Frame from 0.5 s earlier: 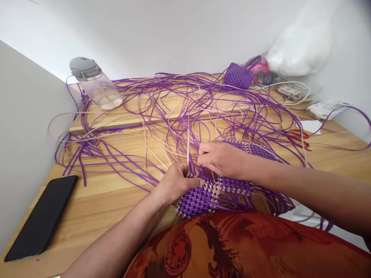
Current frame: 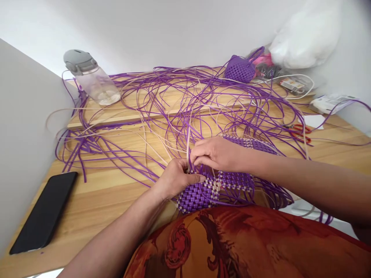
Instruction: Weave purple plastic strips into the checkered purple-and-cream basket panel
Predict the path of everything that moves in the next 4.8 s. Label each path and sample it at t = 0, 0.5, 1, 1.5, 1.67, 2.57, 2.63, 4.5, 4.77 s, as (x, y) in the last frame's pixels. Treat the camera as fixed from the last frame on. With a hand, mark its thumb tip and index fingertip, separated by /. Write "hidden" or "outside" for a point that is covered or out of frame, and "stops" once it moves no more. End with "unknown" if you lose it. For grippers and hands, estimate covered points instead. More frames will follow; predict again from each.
purple-and-cream woven basket panel: (226, 179) (224, 172) (226, 167) (227, 169) (227, 169) (224, 186) (224, 186) (226, 177) (227, 178)
long purple plastic strip: (194, 158) (204, 166) (205, 170) (207, 175) (207, 174) (206, 167) (207, 169) hidden hidden
left hand: (205, 179)/(203, 174) (205, 177)/(201, 167) (204, 173)/(201, 173) (206, 172)/(203, 175) (205, 172)/(201, 175) (204, 174)/(200, 179) stops
right hand: (196, 161)/(196, 165) (211, 169)/(212, 172) (211, 176)/(211, 180) (213, 182)/(213, 186) (213, 185)/(210, 181) (213, 167)/(213, 173) (216, 172)/(218, 178) unknown

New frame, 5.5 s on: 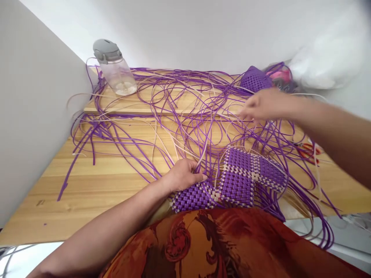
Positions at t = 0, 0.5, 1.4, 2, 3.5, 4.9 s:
purple-and-cream woven basket panel: (231, 184) (227, 191) (230, 187) (231, 180) (230, 189) (231, 186)
long purple plastic strip: (232, 124) (209, 170) (205, 163) (211, 168) (207, 168) (203, 169)
left hand: (207, 177)/(202, 181) (205, 177)/(200, 181) (210, 176)/(205, 179) (208, 180)/(203, 181) (209, 182)/(203, 182) (212, 187)/(209, 183)
right hand: (230, 122)/(243, 135) (224, 178)/(218, 179) (209, 173)/(212, 175) (214, 186)/(219, 190) (209, 179)/(204, 171) (212, 178)/(205, 178)

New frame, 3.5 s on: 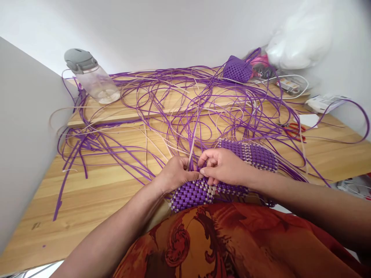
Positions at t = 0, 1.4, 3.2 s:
left hand: (204, 175)/(199, 177) (207, 180)/(204, 177) (207, 180)/(206, 173)

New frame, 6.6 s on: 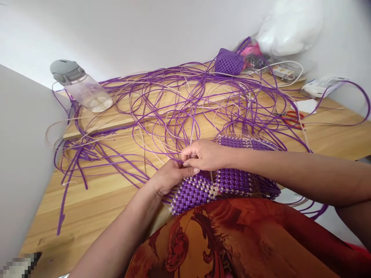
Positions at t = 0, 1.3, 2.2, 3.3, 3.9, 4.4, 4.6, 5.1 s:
purple-and-cream woven basket panel: (224, 179) (225, 170) (226, 169) (226, 165) (226, 166) (227, 169) stops
long purple plastic strip: (182, 158) (198, 168) (189, 157) (205, 137) (204, 134) (203, 144) (203, 146) (204, 147)
left hand: (202, 171)/(194, 174) (199, 171)/(191, 168) (191, 157)/(190, 158) (199, 171)/(198, 173) (202, 171)/(198, 174) (201, 177)/(200, 182) (205, 178)/(201, 183) (204, 179)/(201, 183)
right hand: (188, 164)/(190, 166) (199, 182)/(201, 181) (203, 191)/(208, 191) (206, 192)/(209, 191) (208, 190)/(212, 190) (213, 197)/(212, 196) (212, 196)/(213, 198) (213, 202)/(214, 202)

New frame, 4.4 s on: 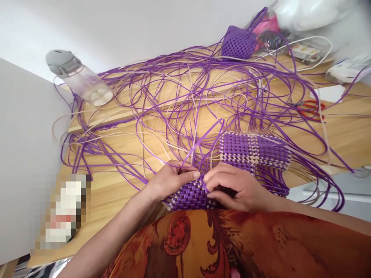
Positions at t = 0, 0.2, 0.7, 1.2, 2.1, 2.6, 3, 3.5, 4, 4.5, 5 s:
long purple plastic strip: (203, 139) (203, 142) (204, 142) (203, 139) (200, 133) (199, 128) (163, 116) (151, 100) (180, 161) (187, 165) (186, 166)
left hand: (200, 174)/(199, 178) (203, 175)/(199, 180) (202, 176)/(200, 180) (204, 176)/(200, 178) (201, 169)/(196, 177) (193, 161)/(191, 169) (154, 91)/(162, 99) (150, 32)/(128, 68) (185, 180)/(182, 175) (195, 183)/(182, 173) (190, 180)/(184, 167)
right hand: (211, 196)/(210, 194) (210, 194)/(211, 197) (210, 201)/(213, 200) (203, 174)/(207, 178) (201, 117)/(206, 122) (205, 111)/(208, 120) (198, 185)/(193, 174) (199, 183)/(192, 171) (197, 175)/(192, 168) (197, 180)/(193, 172) (198, 198)/(192, 191)

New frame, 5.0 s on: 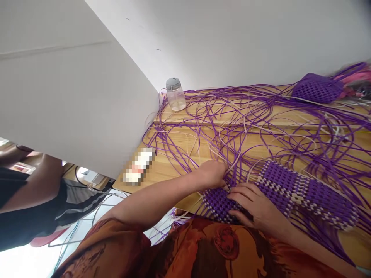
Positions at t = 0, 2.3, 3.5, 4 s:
long purple plastic strip: (226, 176) (308, 131) (230, 164) (228, 165)
left hand: (226, 189)/(223, 177) (236, 188)/(239, 184) (233, 188)/(227, 182) (233, 188)/(228, 182)
right hand: (232, 207)/(228, 198) outside/(340, 108) (233, 177)/(228, 174) (234, 172)/(224, 170)

